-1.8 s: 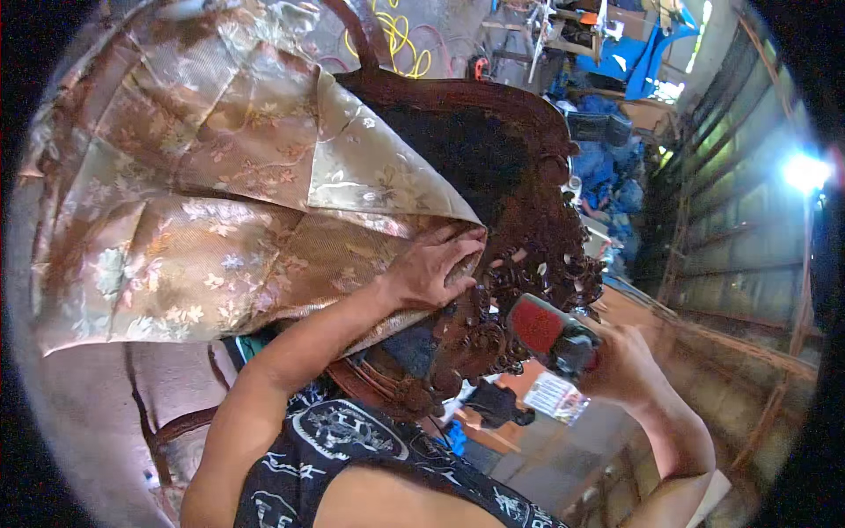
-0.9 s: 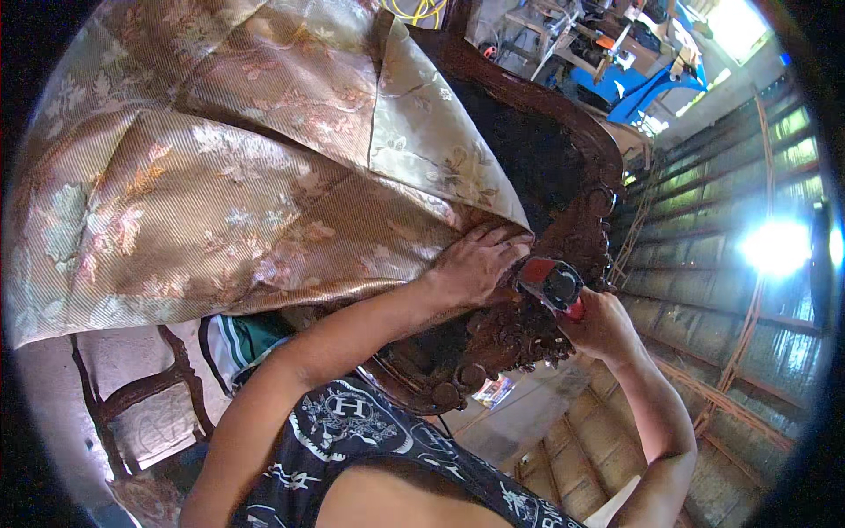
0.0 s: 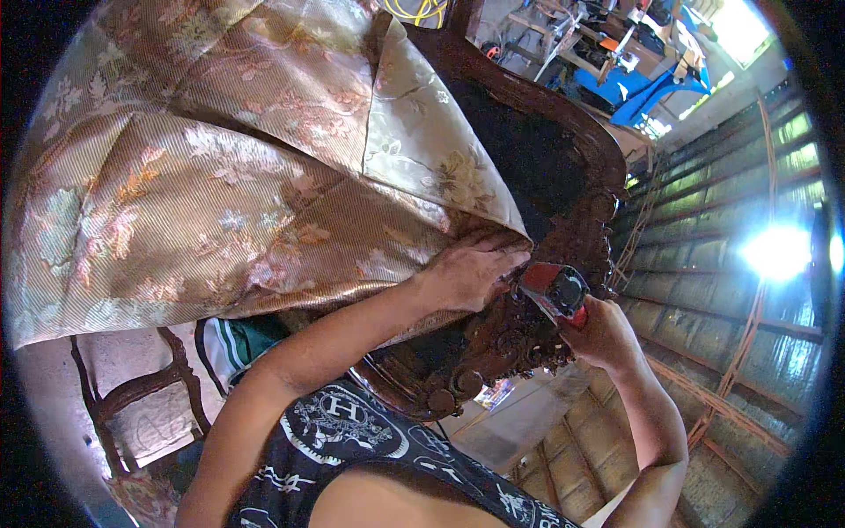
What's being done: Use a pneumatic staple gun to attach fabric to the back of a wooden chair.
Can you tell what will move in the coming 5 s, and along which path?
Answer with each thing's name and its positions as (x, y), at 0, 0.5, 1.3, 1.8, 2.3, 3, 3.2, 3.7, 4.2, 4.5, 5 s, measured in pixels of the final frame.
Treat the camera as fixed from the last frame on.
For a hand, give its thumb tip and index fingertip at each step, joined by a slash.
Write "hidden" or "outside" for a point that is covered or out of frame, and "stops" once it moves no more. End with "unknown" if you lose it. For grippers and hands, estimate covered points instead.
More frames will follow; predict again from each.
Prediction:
red and black pneumatic staple gun: (556, 292) (558, 292) (557, 289) (609, 343) (574, 403) (382, 292) (365, 292) (375, 296) (370, 317) (377, 329) (375, 299)
gold floral fabric: (257, 156) (258, 157) (253, 151) (230, 133) (244, 117) (372, 220) (400, 315) (399, 388) (324, 323) (326, 311) (366, 316)
left hand: (502, 287)/(522, 254) (504, 287)/(531, 249) (506, 297)/(526, 250) (500, 292)/(517, 255) (408, 310)/(412, 275) (340, 331)/(327, 313) (353, 372)/(351, 355) (380, 387)/(393, 374) (386, 374)/(394, 361) (394, 374)/(396, 361) (400, 380)/(396, 367)
right hand: (563, 319)/(574, 313) (564, 320)/(571, 310) (564, 319)/(574, 310) (600, 368)/(605, 342) (560, 411)/(565, 399) (376, 296)/(374, 295) (362, 301)/(361, 299) (372, 310)/(371, 302) (366, 337)/(366, 328) (369, 342)/(367, 339) (369, 313)/(368, 308)

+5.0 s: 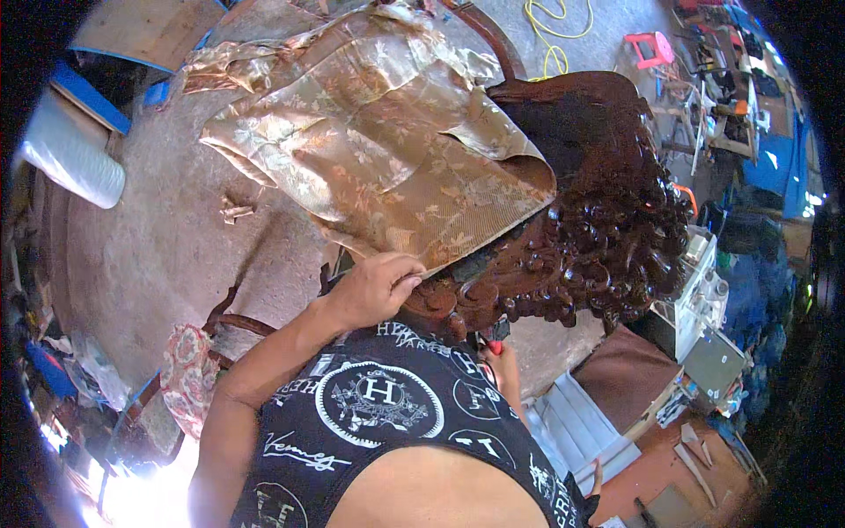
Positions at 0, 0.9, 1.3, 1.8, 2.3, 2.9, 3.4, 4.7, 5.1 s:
red and black pneumatic staple gun: (494, 339) (492, 354) (488, 355) (484, 357) (481, 363) (487, 388) (477, 379) (476, 362) (476, 361)
gold floral fabric: (372, 139) (365, 138) (372, 154) (373, 148) (370, 147) (365, 138) (360, 126) (385, 119) (383, 116)
left hand: (419, 283)/(422, 270) (398, 259)/(408, 249) (420, 302)/(441, 290) (412, 303)/(438, 287) (412, 300)/(448, 289) (416, 305)/(450, 291) (454, 285)/(466, 274) (503, 251)/(496, 248) (508, 267)/(521, 259)
right hand: (482, 349)/(485, 348) (479, 358)/(490, 356) (479, 354)/(485, 359) (472, 360)/(480, 354) (467, 367)/(479, 362) (469, 412)/(479, 394) (461, 403)/(471, 394) (465, 381)/(469, 374) (464, 381)/(469, 374)

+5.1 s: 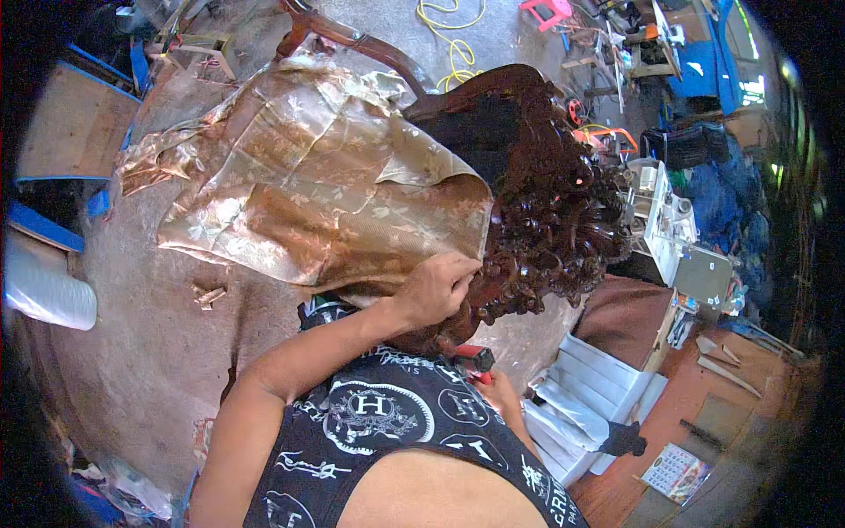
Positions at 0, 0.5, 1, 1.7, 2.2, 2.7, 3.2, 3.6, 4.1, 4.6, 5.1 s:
red and black pneumatic staple gun: (474, 360) (475, 361) (474, 366) (480, 336) (489, 338) (516, 376) (579, 251) (553, 231) (541, 230) (482, 231) (481, 231)
gold floral fabric: (317, 182) (311, 179) (312, 176) (340, 185) (342, 181) (323, 177) (300, 188) (302, 182) (302, 183) (297, 189) (296, 189)
left hand: (469, 277)/(478, 266) (466, 282)/(479, 266) (453, 277)/(465, 260) (456, 274)/(458, 264) (459, 278)/(469, 265) (458, 289)/(476, 272) (470, 292)/(483, 269) (470, 287)/(482, 269) (468, 288)/(482, 270) (469, 293)/(485, 269) (473, 297)/(488, 273)
right hand: (470, 381)/(472, 374) (465, 382)/(469, 375) (468, 389)/(469, 384) (482, 352)/(484, 350) (487, 355)/(490, 349) (505, 397)/(510, 386) (584, 298)/(590, 258) (579, 272)/(585, 250) (565, 266)/(576, 247) (515, 261)/(536, 250) (510, 258)/(534, 246)

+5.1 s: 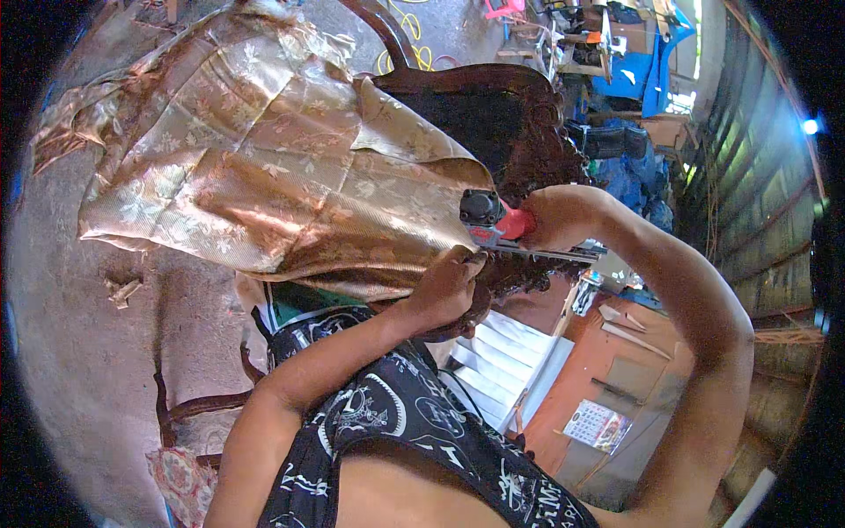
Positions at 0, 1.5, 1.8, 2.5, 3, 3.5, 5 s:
red and black pneumatic staple gun: (495, 219) (492, 220) (492, 220) (491, 220) (490, 220) (504, 206) (529, 350)
gold floral fabric: (264, 156) (263, 155) (262, 154) (261, 155) (261, 153) (262, 153) (312, 139)
left hand: (470, 278)/(483, 255) (475, 281)/(481, 261) (477, 282)/(482, 262) (474, 278)/(482, 263) (473, 279)/(481, 263) (470, 279)/(478, 264) (481, 223)/(468, 220)
right hand: (528, 246)/(542, 236) (527, 247)/(544, 244) (529, 246)/(542, 243) (527, 247)/(538, 239) (528, 243)/(541, 239) (540, 236)/(551, 225) (520, 379)/(525, 347)

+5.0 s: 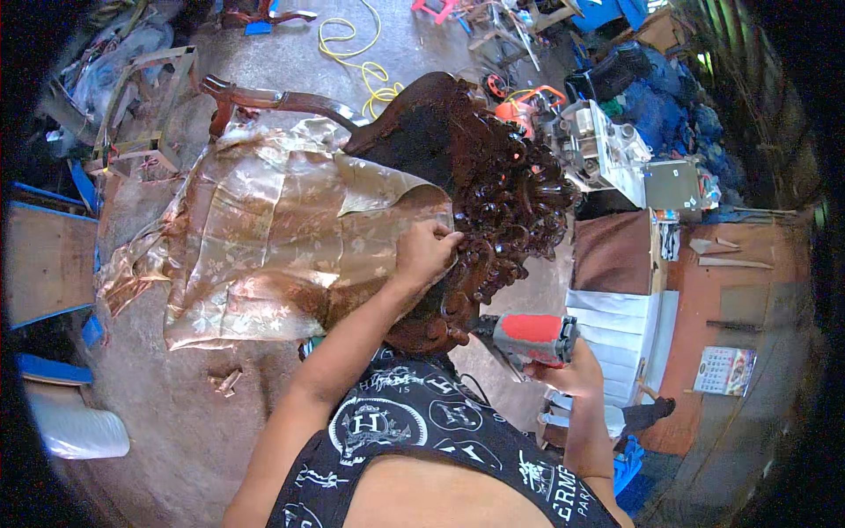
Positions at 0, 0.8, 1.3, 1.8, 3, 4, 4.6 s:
red and black pneumatic staple gun: (531, 339) (516, 323) (529, 302) (527, 323) (452, 197) (445, 205) (444, 206)
gold floral fabric: (291, 235) (317, 230) (308, 241) (303, 232) (283, 245) stops
left hand: (457, 233)/(449, 236) (434, 230)/(424, 238) (432, 228)/(425, 235) (446, 233)/(444, 243) (470, 253)/(473, 239) (476, 265)/(479, 244) (476, 255)/(481, 237)
right hand: (526, 372)/(528, 338) (519, 349)/(512, 331) (535, 329)/(525, 312) (534, 345)/(528, 329) (478, 217)/(496, 201) (474, 216)/(497, 202) (471, 219)/(492, 204)

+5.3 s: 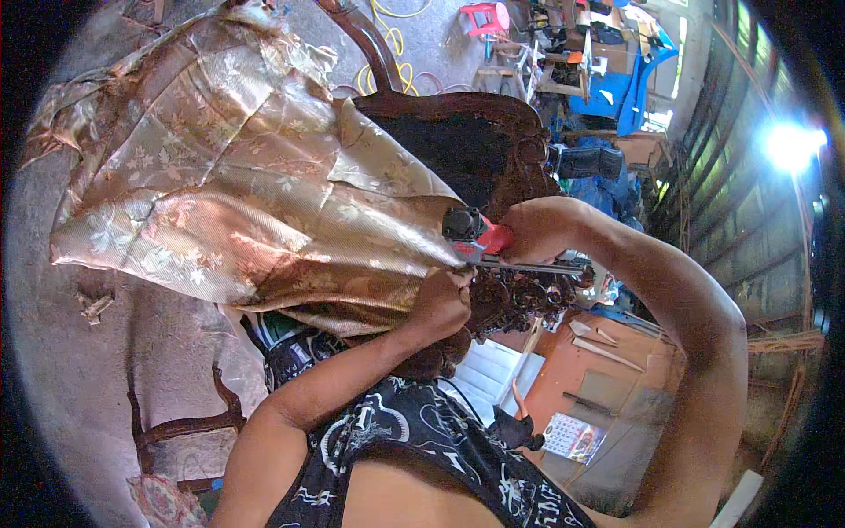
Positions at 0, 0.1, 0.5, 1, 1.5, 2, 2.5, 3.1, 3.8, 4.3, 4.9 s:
red and black pneumatic staple gun: (477, 234) (476, 234) (477, 234) (568, 209) (573, 393) (450, 424) (410, 407) (385, 407) (364, 432) (353, 429) (484, 341)
gold floral fabric: (240, 177) (240, 177) (238, 178) (266, 169) (303, 167) (312, 192) (298, 208) (310, 228) (279, 202) (274, 195) (263, 195)
left hand: (464, 290)/(471, 272) (468, 288)/(475, 271) (463, 295)/(472, 274) (459, 288)/(468, 271) (428, 285)/(440, 262) (393, 310)/(404, 286) (372, 298)/(387, 281) (388, 333)/(407, 320) (396, 317)/(417, 308) (404, 323)/(424, 306) (408, 332)/(416, 318)
right hand: (506, 261)/(526, 259) (505, 262)/(525, 258) (509, 261)/(521, 256) (580, 254)/(590, 241) (563, 421)/(590, 391) (457, 456)/(454, 432) (418, 437)/(414, 416) (385, 438)/(380, 420) (353, 463)/(349, 443) (341, 462)/(338, 443) (474, 371)/(471, 370)

